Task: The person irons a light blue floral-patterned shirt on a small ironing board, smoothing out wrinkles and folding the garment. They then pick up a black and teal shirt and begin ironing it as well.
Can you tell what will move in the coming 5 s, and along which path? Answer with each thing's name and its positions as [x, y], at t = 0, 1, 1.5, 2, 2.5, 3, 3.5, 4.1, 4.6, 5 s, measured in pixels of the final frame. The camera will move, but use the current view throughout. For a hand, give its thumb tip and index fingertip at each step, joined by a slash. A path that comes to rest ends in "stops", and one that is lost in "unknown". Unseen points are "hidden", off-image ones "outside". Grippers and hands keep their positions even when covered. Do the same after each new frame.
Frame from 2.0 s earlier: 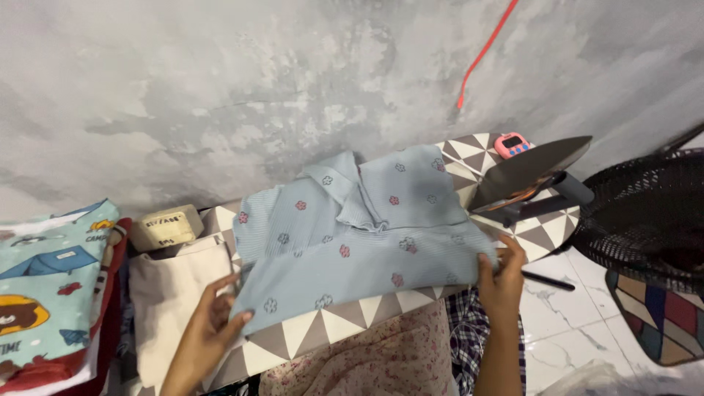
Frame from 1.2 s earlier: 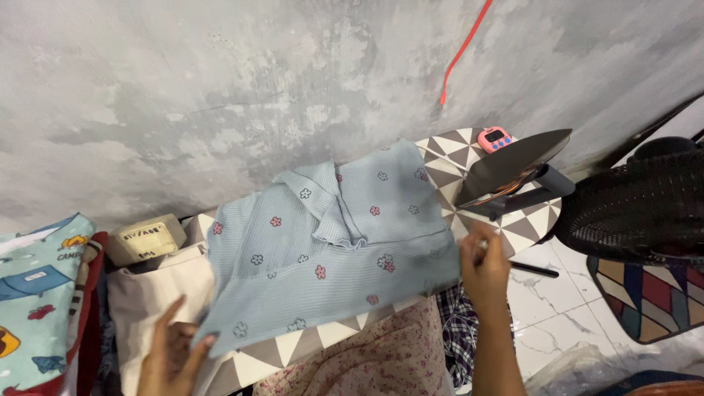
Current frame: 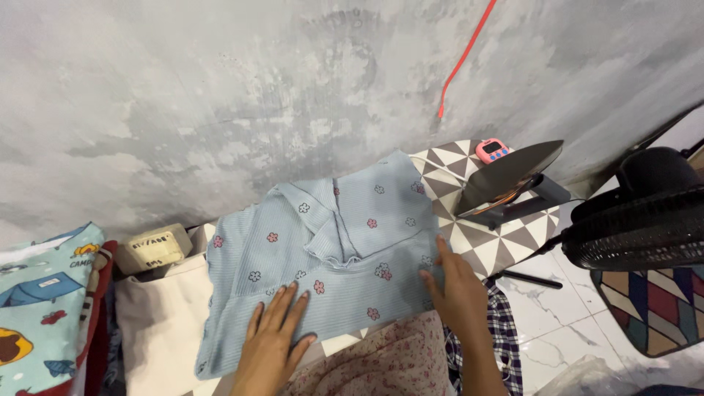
light blue floral shirt: [324, 262] [321, 262] [328, 265] [331, 259] [329, 263] [332, 261] [348, 256] [331, 255] [326, 258] [325, 258]
left hand: [312, 337]/[303, 292] [274, 285]/[308, 274] [239, 294]/[288, 274] [249, 324]/[264, 311] [267, 343]/[280, 332] [346, 321]/[353, 278] [361, 252]/[366, 224] [395, 269]/[404, 263] [373, 289]/[355, 241] [349, 294]/[348, 245]
right hand: [422, 275]/[434, 245] [346, 209]/[338, 198] [522, 257]/[525, 253] [497, 254]/[518, 239] [519, 243]/[541, 227] [543, 231]/[540, 221] [531, 234]/[528, 226] [500, 242]/[506, 221] [526, 231]/[550, 216] [550, 199]/[548, 190]

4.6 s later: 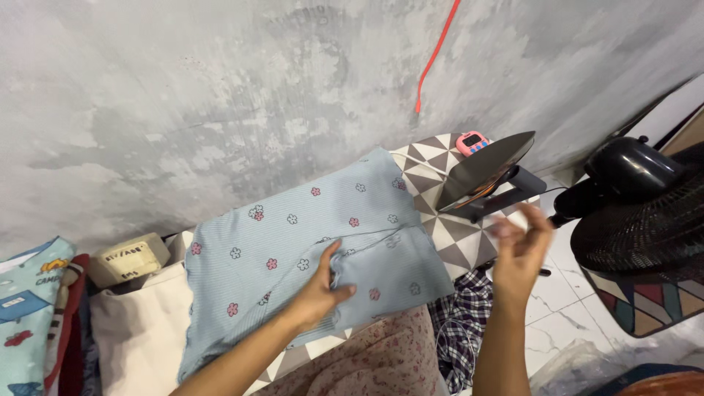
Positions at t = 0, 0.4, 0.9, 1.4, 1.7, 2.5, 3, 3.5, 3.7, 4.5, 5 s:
dark gray clothes iron: [489, 181] [492, 183] [392, 227] [402, 248] [378, 257] [377, 287] [434, 274] [350, 279] [345, 272] [274, 298] [269, 293]
left hand: [357, 290]/[339, 243] [331, 297]/[330, 247] [320, 323]/[319, 286] [313, 319]/[305, 278] [310, 313]/[295, 271] [294, 327]/[298, 285] [279, 354]/[276, 306] [222, 370]/[238, 335] [222, 375]/[235, 337] [201, 376]/[193, 364] [193, 383]/[185, 378]
right hand: [504, 225]/[527, 210] [529, 192]/[528, 184] [399, 234]/[420, 208] [383, 253]/[399, 228] [358, 266]/[376, 238] [359, 308]/[375, 277] [412, 278]/[433, 258] [325, 295]/[345, 263] [317, 283]/[342, 257] [250, 335]/[265, 295] [240, 319]/[259, 281]

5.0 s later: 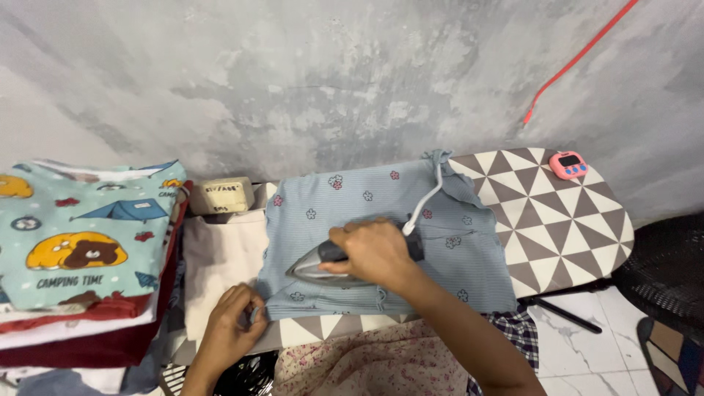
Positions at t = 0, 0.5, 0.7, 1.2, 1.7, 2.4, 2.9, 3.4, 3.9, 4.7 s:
light blue floral shirt: [383, 240] [383, 240] [383, 240] [383, 240] [383, 240] [383, 240] [383, 240] [383, 240] [383, 249] [377, 257]
dark gray clothes iron: [352, 257] [349, 287] [362, 289] [461, 276] [466, 257] [557, 248] [622, 221] stops
left hand: [262, 314]/[257, 307] [262, 311]/[261, 298] [264, 314]/[267, 302] [271, 314]/[270, 296] [360, 309]/[365, 273] [375, 302]/[375, 268] [413, 313]/[430, 281] [359, 304]/[391, 285] [360, 308]/[387, 296] [423, 223]/[435, 198]
right hand: [321, 273]/[343, 244] [315, 307]/[340, 275] [329, 314]/[350, 279] [433, 289]/[460, 272] [428, 245]/[460, 235] [533, 221]/[557, 225] [654, 233]/[629, 228] [487, 293]/[506, 262] [453, 327]/[441, 293] [449, 185]/[456, 184]

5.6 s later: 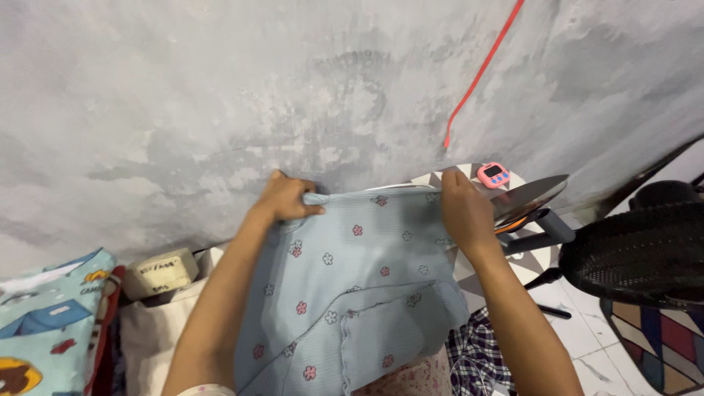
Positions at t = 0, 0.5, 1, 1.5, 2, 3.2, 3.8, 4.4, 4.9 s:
light blue floral shirt: [347, 286] [336, 316] [329, 326] [327, 328] [324, 324] [318, 325] [325, 325] [324, 328] [328, 330]
dark gray clothes iron: [526, 216] [526, 216] [526, 216] [526, 216] [526, 216] [377, 255] [437, 243] [415, 251] [383, 296]
left hand: [322, 214]/[316, 199] [210, 254]/[211, 244] [236, 289]/[207, 275] [230, 278]/[202, 257] [223, 280]/[216, 262] [256, 266]/[252, 264] [257, 270]/[252, 269] stops
right hand: [450, 191]/[450, 183] [462, 251]/[466, 241] [447, 305]/[439, 289] [449, 288]/[451, 273] [437, 266]/[445, 256] [349, 262]/[372, 240] [419, 248]/[436, 232] [387, 253]/[409, 239] [358, 301]/[382, 279]

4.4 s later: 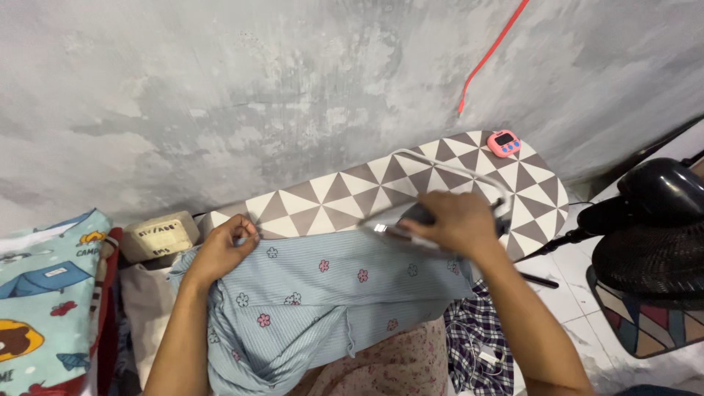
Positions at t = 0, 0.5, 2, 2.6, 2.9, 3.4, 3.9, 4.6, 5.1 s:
dark gray clothes iron: [435, 225] [398, 271] [424, 236] [302, 236] [289, 234] [300, 232] [289, 247] [367, 236] [339, 271]
left hand: [258, 239]/[253, 237] [260, 242]/[255, 239] [237, 244]/[232, 217] [225, 246]/[212, 217] [217, 244]/[202, 214] [210, 241]/[203, 215] [213, 241]/[203, 212] [207, 238]/[200, 211] [208, 235]/[193, 205]
right hand: [399, 226]/[421, 213] [366, 275]/[391, 253] [393, 233]/[415, 205] [270, 243]/[289, 219] [257, 246]/[275, 222] [269, 244]/[285, 222] [255, 263]/[270, 234] [346, 254]/[363, 229] [311, 281]/[328, 254]

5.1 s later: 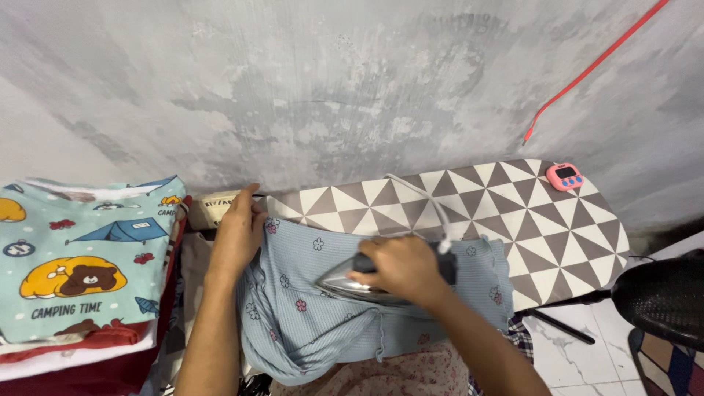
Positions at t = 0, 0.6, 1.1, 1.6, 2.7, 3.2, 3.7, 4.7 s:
light blue floral shirt: [368, 299] [365, 302] [362, 301] [362, 301] [392, 301] [398, 296] [389, 301] [390, 291]
dark gray clothes iron: [383, 275] [393, 278] [493, 267] [521, 196] [533, 201] stops
left hand: [263, 215]/[256, 184] [259, 215]/[254, 185] [266, 218]/[265, 188] [329, 268]/[330, 225] [336, 314]/[338, 293] [318, 275]/[313, 248] [298, 260]/[297, 252] [356, 267]/[358, 232]
right hand: [350, 279]/[370, 256] [363, 285]/[381, 262] [458, 241]/[482, 231] [564, 185]/[548, 194] [344, 332]/[349, 281] [560, 272]/[567, 259] [657, 338]/[663, 334] [589, 289]/[579, 283]

